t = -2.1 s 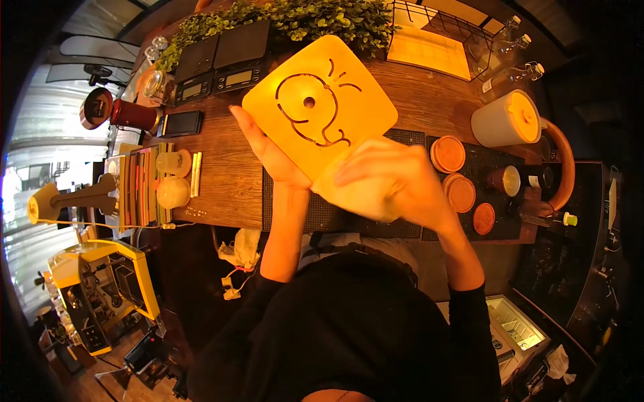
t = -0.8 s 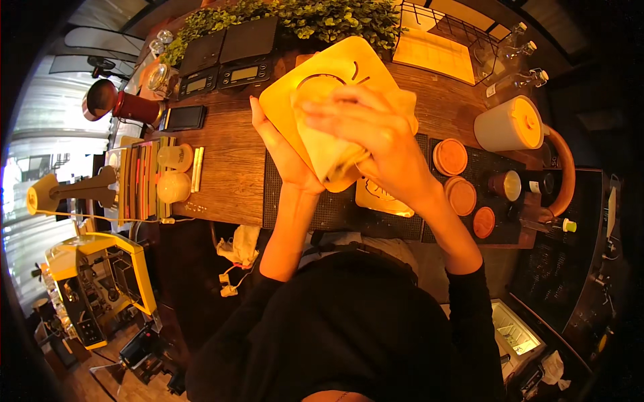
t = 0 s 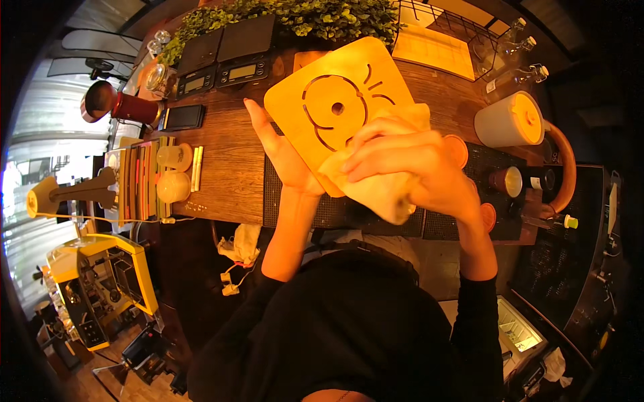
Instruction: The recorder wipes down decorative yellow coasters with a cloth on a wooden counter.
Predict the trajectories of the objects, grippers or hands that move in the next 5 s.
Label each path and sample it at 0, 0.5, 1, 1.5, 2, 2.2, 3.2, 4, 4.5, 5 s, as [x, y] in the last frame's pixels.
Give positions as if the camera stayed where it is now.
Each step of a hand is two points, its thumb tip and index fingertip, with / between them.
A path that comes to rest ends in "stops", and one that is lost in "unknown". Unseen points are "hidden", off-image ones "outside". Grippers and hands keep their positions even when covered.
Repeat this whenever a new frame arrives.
yellow square coaster with whale cutout: [344, 113] [358, 103] [326, 97] [298, 97] [310, 96] [304, 95] [298, 93] [293, 92] [295, 92] [313, 100]
yellow cleaning cloth: [376, 173] [312, 126] [361, 196] [440, 150] [347, 169] [357, 183] [335, 206] [345, 188] [343, 198] [348, 177]
left hand: [244, 107]/[302, 73] [251, 112]/[292, 73] [227, 105]/[273, 70] [206, 121]/[244, 72] [234, 124]/[253, 58] [228, 132]/[249, 66] [226, 151]/[252, 85] [244, 172]/[277, 124] [311, 183]/[316, 160] [260, 149]/[277, 92]
right hand: [383, 180]/[356, 165] [344, 151]/[321, 98] [368, 209]/[337, 192] [451, 156]/[439, 141] [339, 182]/[333, 141] [348, 193]/[345, 154] [333, 213]/[321, 172] [338, 187]/[337, 154] [335, 205]/[332, 171] [340, 172]/[335, 137]

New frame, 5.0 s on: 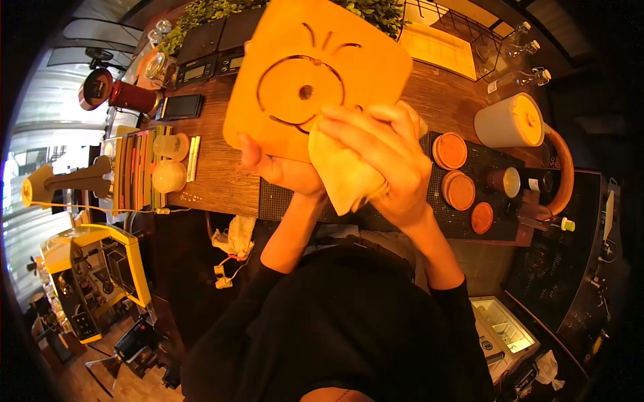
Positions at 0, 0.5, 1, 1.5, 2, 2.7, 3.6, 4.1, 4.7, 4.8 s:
yellow square coaster with whale cutout: [317, 88] [315, 83] [317, 81] [333, 79] [303, 79] [302, 87] [294, 79] [330, 96] [353, 97] [354, 96]
yellow cleaning cloth: [350, 166] [399, 133] [346, 151] [320, 132] [344, 175] [388, 147] [375, 200] [327, 56] [323, 150] [326, 153]
left hand: [261, 135]/[280, 79] [228, 125]/[260, 58] [242, 129]/[265, 55] [243, 126]/[292, 59] [214, 128]/[250, 57] [209, 153]/[241, 70] [202, 132]/[239, 62] [241, 106]/[294, 51] [251, 110]/[293, 70] [251, 102]/[301, 61]
right hand: [342, 161]/[339, 124] [381, 141]/[386, 89] [338, 158]/[338, 110] [325, 143]/[316, 98] [340, 170]/[335, 130] [372, 152]/[381, 117] [383, 189]/[368, 154] [348, 79]/[327, 36] [313, 155]/[298, 135] [314, 159]/[305, 135]

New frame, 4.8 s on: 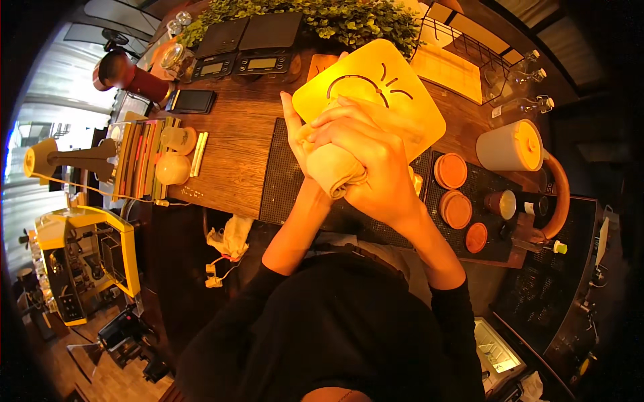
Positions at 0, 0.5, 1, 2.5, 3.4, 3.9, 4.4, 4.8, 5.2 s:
yellow square coaster with whale cutout: [369, 111] [375, 108] [367, 109] [355, 101] [347, 99] [357, 99] [358, 104] [343, 111] [329, 129]
yellow cleaning cloth: [340, 161] [346, 161] [346, 175] [424, 101] [442, 168] [364, 157] [373, 127] [386, 176] [431, 198]
left hand: [272, 104]/[322, 71] [284, 93]/[354, 62] [270, 104]/[326, 72] [274, 98]/[323, 69] [262, 111]/[306, 76] [269, 105]/[309, 74] [268, 106]/[314, 74] [260, 117]/[301, 87] [279, 138]/[297, 126]
right hand: [328, 165]/[323, 142] [330, 171]/[331, 136] [343, 180]/[342, 152] [427, 116]/[425, 91] [454, 163]/[443, 141] [360, 172]/[357, 129] [374, 141]/[370, 94] [388, 185]/[377, 149] [450, 180]/[439, 169]

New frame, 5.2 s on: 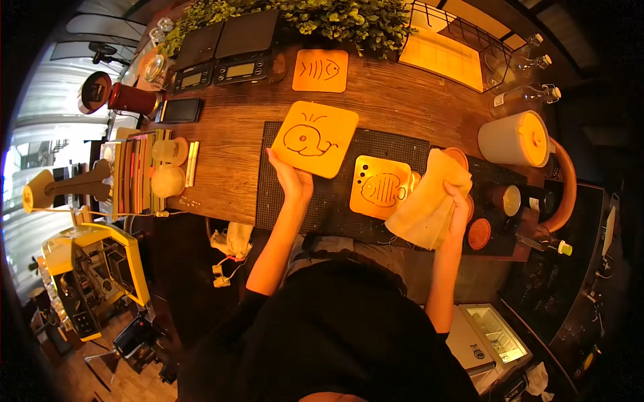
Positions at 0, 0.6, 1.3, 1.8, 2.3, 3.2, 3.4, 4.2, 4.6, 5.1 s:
yellow square coaster with whale cutout: [314, 139] [323, 67] [327, 57] [327, 58] [337, 71] stops
yellow cleaning cloth: [429, 201] [413, 199] [410, 190] [409, 187] [424, 228] [432, 206] [427, 213] [445, 92] [365, 128] [347, 187]
yellow square coaster with striped fish and bubbles cutout: [379, 188] [379, 188] [379, 188] [379, 188] [383, 187] [383, 155] [384, 150] [398, 149] [390, 133] [360, 126]
left hand: [268, 146]/[286, 131] [289, 91]/[299, 83] [314, 95]/[306, 95] [314, 96]/[303, 98] [347, 183]/[349, 180] [324, 146]/[357, 139] [311, 145]/[352, 132] [329, 133]/[377, 119] [308, 124]/[350, 102] [272, 126]/[325, 98]
right hand: [448, 182]/[437, 169] [427, 185]/[417, 177] [420, 176]/[413, 171] [420, 174]/[413, 169] [427, 217]/[421, 209] [454, 206]/[437, 189] [450, 206]/[431, 188] [441, 124]/[448, 83] [352, 147]/[361, 105] [342, 206]/[332, 181]

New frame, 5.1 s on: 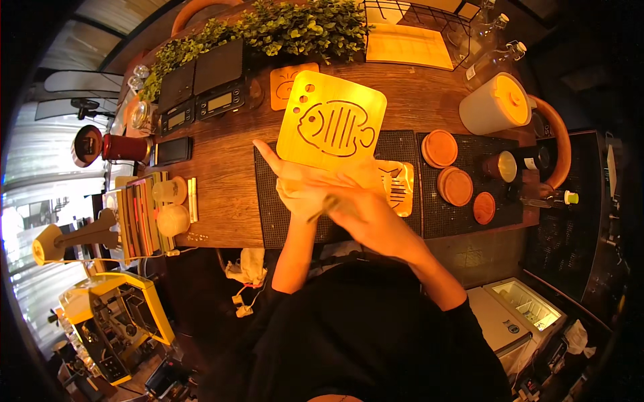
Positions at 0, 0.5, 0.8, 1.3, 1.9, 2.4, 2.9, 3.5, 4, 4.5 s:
yellow cleaning cloth: [337, 187] [367, 110] [345, 146] [395, 171] [349, 157] [366, 210] [340, 123] [394, 148] [344, 78] [322, 180]
yellow square coaster with striped fish and bubbles cutout: [332, 125] [341, 133] [335, 130] [321, 127] [319, 127] [314, 122] [334, 136] [336, 143] [345, 152] [333, 129]
left hand: [256, 146]/[299, 109] [285, 152]/[308, 107] [264, 155]/[294, 113] [252, 144]/[279, 105] [259, 149]/[275, 110] [252, 146]/[270, 106] [271, 159]/[294, 107] [266, 164]/[293, 119] [254, 159]/[306, 114] [291, 156]/[281, 145]
right hand: [336, 206]/[322, 184] [357, 120]/[354, 93] [332, 167]/[316, 136] [405, 169]/[392, 156] [350, 182]/[332, 150] [379, 207]/[369, 194] [350, 117]/[341, 87] [392, 152]/[385, 125] [357, 111]/[355, 66] [313, 211]/[287, 187]

